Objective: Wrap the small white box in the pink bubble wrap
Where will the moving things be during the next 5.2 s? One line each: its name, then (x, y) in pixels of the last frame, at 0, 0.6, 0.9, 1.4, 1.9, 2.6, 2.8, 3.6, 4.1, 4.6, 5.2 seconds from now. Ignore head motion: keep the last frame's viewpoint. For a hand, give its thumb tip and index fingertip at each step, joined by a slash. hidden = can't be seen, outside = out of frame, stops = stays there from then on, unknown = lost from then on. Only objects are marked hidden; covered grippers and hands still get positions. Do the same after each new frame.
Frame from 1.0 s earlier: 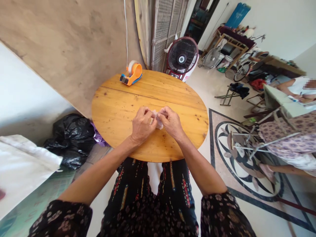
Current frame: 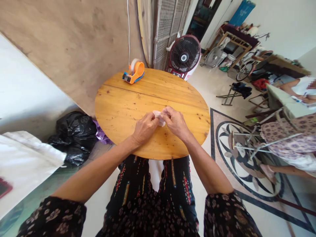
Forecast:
small white box in pink bubble wrap: (159, 118) (158, 118) (160, 118) (161, 120) (161, 120) (160, 121) (161, 120) (162, 106) (162, 107) (161, 108) (159, 109)
left hand: (157, 121)/(157, 121) (157, 119)/(153, 115) (156, 119)/(159, 116) (156, 120)/(161, 119) (156, 120)/(161, 118) (150, 125)/(162, 118) (152, 121)/(162, 117) (161, 112)/(164, 105) (163, 112)/(164, 104) (162, 112)/(163, 105) (162, 112)/(162, 108)
right hand: (163, 114)/(164, 116) (162, 120)/(160, 120) (160, 124)/(157, 122) (165, 132)/(159, 122) (166, 124)/(160, 121) (166, 128)/(160, 124) (166, 126)/(161, 123) (166, 110)/(165, 105) (167, 112)/(164, 106) (164, 110)/(163, 108) (163, 108)/(162, 107)

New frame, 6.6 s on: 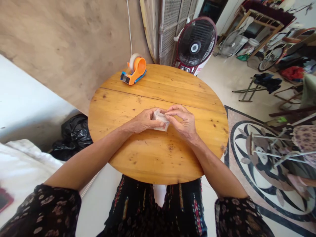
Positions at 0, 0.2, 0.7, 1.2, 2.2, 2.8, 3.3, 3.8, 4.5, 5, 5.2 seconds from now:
small white box in pink bubble wrap: (160, 120) (158, 118) (157, 118) (157, 119) (158, 115) (162, 126) (164, 126) stops
left hand: (165, 125)/(167, 116) (164, 123)/(165, 114) (161, 122)/(164, 112) (161, 122)/(164, 112) (157, 111)/(160, 107) (159, 117)/(159, 113) (158, 131)/(160, 119) (157, 130)/(159, 116) (158, 129)/(161, 112) (160, 137)/(167, 122) (161, 135)/(168, 122)
right hand: (165, 115)/(164, 118) (163, 118)/(161, 120) (164, 118)/(161, 120) (165, 116)/(162, 118) (169, 119)/(171, 105) (164, 131)/(165, 115) (167, 134)/(170, 117) (166, 138)/(175, 114) (168, 134)/(174, 115) stops

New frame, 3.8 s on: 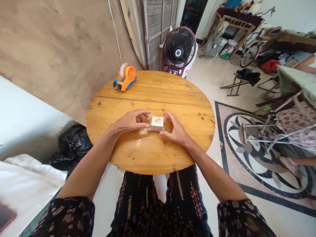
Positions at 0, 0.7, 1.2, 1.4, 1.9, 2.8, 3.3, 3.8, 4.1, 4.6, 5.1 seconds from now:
left hand: (150, 126)/(151, 115) (152, 126)/(153, 111) (154, 132)/(159, 119) (155, 131)/(159, 119) (153, 127)/(155, 114) (151, 128)/(151, 123) (145, 125)/(149, 124) (151, 126)/(151, 126) (147, 128)/(148, 127) (147, 122)/(150, 121) (154, 127)/(155, 107)
right hand: (159, 133)/(165, 111) (161, 129)/(165, 112) (161, 129)/(162, 114) (160, 129)/(163, 113) (162, 129)/(164, 114) (164, 130)/(164, 114) (165, 131)/(164, 113) (161, 129)/(163, 117) (159, 132)/(163, 113) (163, 127)/(169, 112) (162, 128)/(165, 112)

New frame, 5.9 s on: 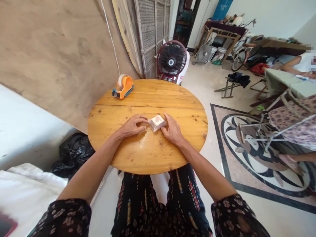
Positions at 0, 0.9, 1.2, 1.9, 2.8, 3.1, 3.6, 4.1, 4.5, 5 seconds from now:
small white box in pink bubble wrap: (157, 123) (155, 126) (152, 131) (150, 133) (154, 127) (154, 129) (157, 132) (154, 126) stops
left hand: (145, 127)/(149, 124) (143, 126)/(146, 124) (134, 120)/(139, 117) (133, 118)/(137, 116) (139, 120)/(141, 119) (146, 129)/(146, 128) (148, 134)/(152, 122) (148, 131)/(151, 121) (151, 133)/(152, 120) (151, 131)/(154, 120)
right hand: (163, 128)/(164, 113) (167, 121)/(166, 114) (162, 147)/(158, 130) (161, 154)/(157, 139) (154, 133)/(160, 117) (158, 141)/(160, 123) (162, 143)/(168, 126) (157, 133)/(159, 118) (159, 126)/(157, 119) (156, 119)/(153, 120)

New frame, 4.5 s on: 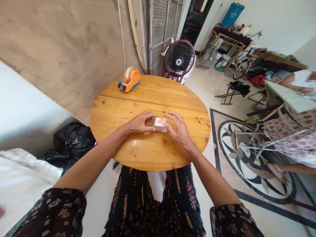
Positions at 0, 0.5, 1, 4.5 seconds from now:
left hand: (156, 130)/(158, 117) (157, 128)/(161, 117) (158, 127)/(160, 119) (133, 116)/(136, 114)
right hand: (166, 124)/(165, 116) (162, 117)/(159, 118) (161, 117)/(158, 120) (233, 175)/(223, 172)

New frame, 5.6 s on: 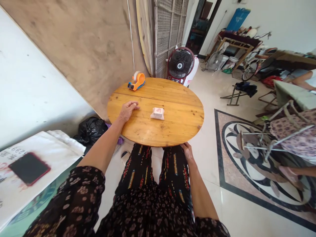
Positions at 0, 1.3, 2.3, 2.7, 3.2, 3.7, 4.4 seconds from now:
left hand: (137, 104)/(137, 104) (138, 105)/(139, 105) (157, 116)/(158, 106) (158, 115)/(159, 107) (157, 116)/(159, 108) (156, 118)/(158, 105) (156, 117)/(157, 104)
right hand: (180, 143)/(178, 141) (168, 160)/(164, 157) (161, 118)/(162, 106) (161, 116)/(161, 106) (163, 113)/(164, 105) (160, 117)/(164, 104) (163, 118)/(164, 105)

